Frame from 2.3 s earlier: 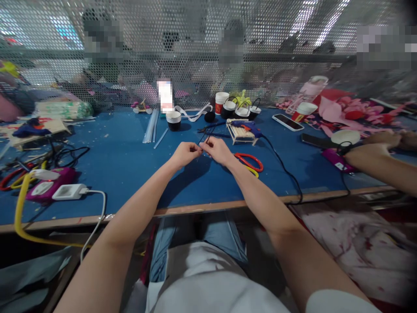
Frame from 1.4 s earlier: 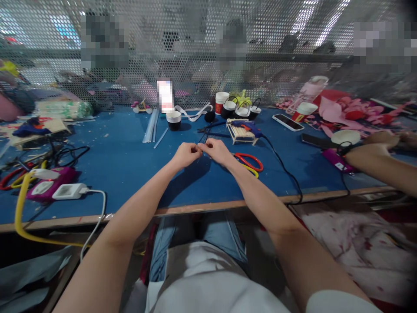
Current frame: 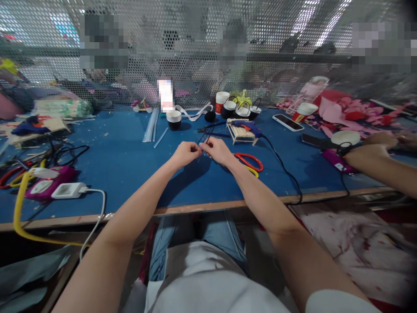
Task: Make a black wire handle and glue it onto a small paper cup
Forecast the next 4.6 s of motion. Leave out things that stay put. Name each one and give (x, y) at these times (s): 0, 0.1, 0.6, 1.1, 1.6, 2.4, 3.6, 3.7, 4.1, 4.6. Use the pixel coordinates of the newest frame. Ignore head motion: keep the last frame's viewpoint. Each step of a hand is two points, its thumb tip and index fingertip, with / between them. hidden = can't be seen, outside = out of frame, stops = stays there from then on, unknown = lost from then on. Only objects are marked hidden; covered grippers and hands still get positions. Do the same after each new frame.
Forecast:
black wire handle: (205, 139) (205, 139) (205, 139) (205, 139) (206, 139) (206, 139) (207, 131) (208, 130) (209, 134) (210, 137)
left hand: (201, 153)/(200, 155) (201, 154)/(199, 154) (202, 153)/(199, 156) (200, 152)/(199, 153) (202, 153)/(200, 155) (201, 153)/(200, 154) (204, 145)/(201, 147) (206, 143)/(203, 146) (209, 147)/(205, 150) (207, 150)/(203, 150)
right hand: (200, 144)/(205, 149) (199, 144)/(206, 149) (198, 143)/(204, 149) (200, 143)/(205, 148) (200, 142)/(208, 149) (199, 142)/(207, 148) (202, 136)/(209, 140) (204, 134)/(210, 139) (205, 140)/(206, 143) (205, 139)/(211, 144)

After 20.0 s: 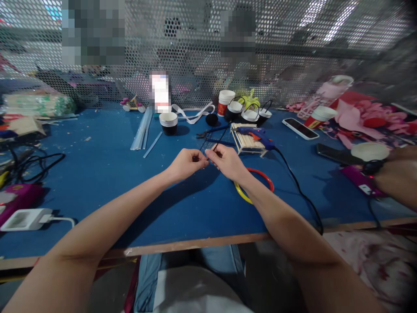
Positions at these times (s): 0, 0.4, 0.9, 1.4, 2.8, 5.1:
black wire handle: (212, 151) (212, 151) (210, 149) (211, 150) (211, 152) (202, 151)
left hand: (209, 163)/(203, 166) (207, 163)/(201, 165) (207, 164)/(202, 167) (208, 165)/(201, 168) (206, 163)/(200, 167) (199, 162)/(198, 165)

